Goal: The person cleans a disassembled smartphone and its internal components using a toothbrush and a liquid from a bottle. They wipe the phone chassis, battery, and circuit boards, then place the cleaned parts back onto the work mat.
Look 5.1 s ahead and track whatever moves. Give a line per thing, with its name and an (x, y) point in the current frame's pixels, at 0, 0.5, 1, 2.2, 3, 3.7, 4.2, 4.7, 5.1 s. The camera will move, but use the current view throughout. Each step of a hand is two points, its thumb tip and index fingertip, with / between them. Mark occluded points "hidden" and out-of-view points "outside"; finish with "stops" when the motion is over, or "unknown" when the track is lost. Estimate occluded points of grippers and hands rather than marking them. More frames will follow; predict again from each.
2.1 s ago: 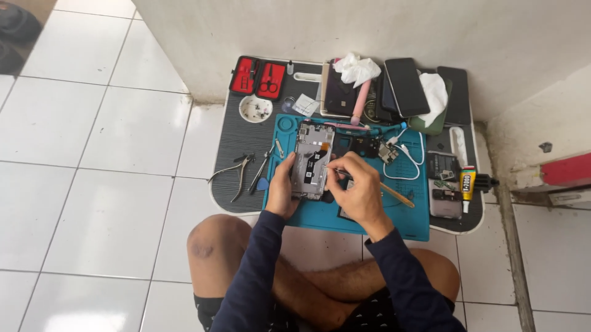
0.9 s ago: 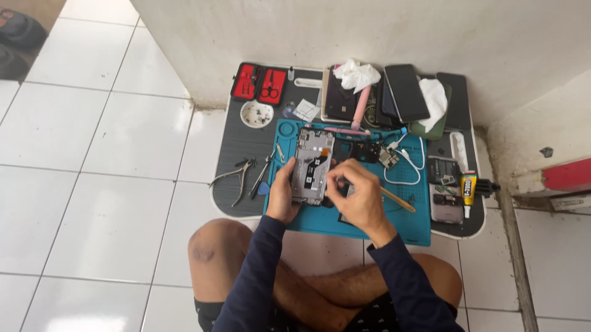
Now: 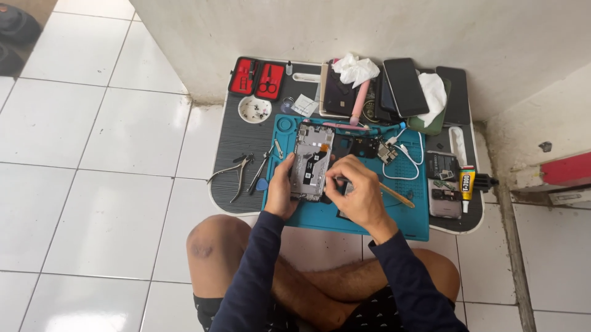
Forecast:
small thin metal tool: (338, 177) (335, 181) (336, 185) (336, 184) (337, 184) (334, 187) (335, 190) (339, 189) (348, 194)
left hand: (290, 156)/(293, 153) (290, 155)/(294, 152) (288, 158)/(292, 156) (294, 153)/(297, 150) (299, 144)/(304, 145) (289, 156)/(293, 153) (288, 157)/(292, 155) (288, 149)/(317, 153) (285, 150)/(312, 144)
right hand: (329, 176)/(326, 178) (325, 178)/(322, 180) (325, 185)/(324, 187) (326, 185)/(324, 186) (326, 184)/(324, 188) (323, 186)/(322, 190) (325, 190)/(325, 193) (331, 188)/(329, 191) (349, 188)/(334, 185)

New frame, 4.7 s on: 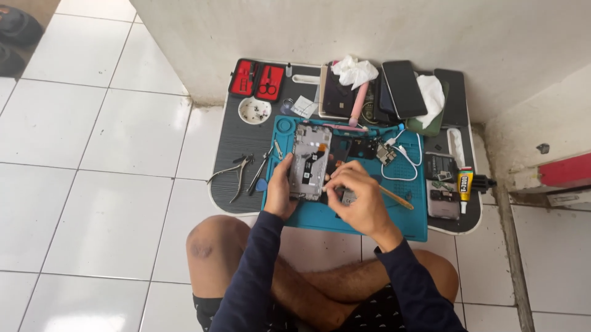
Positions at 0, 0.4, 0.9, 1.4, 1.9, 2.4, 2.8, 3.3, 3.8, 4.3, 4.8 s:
grey smartphone chassis: (310, 161) (300, 158) (301, 158) (301, 156) (304, 158) (305, 158) (309, 160) (298, 157) stops
small thin metal tool: (336, 190) (345, 195) (336, 191) (338, 193) (345, 190) (353, 190) (351, 187) (327, 189) (307, 183) stops
left hand: (285, 150)/(314, 155) (282, 151)/(309, 146) (279, 151)/(310, 146) (278, 151)/(315, 143) (284, 161)/(296, 147) (284, 154)/(317, 143) (292, 154)/(319, 145) (282, 148)/(299, 144) (280, 152)/(285, 148) stops
right hand: (328, 189)/(326, 192) (346, 188)/(330, 186) (320, 185)/(316, 186) (320, 179)/(318, 185) (329, 173)/(327, 190) (336, 179)/(337, 190) (342, 180)/(335, 178) (319, 187)/(313, 187) (297, 179)/(295, 181) (295, 179)/(294, 182) (292, 180)/(292, 182)

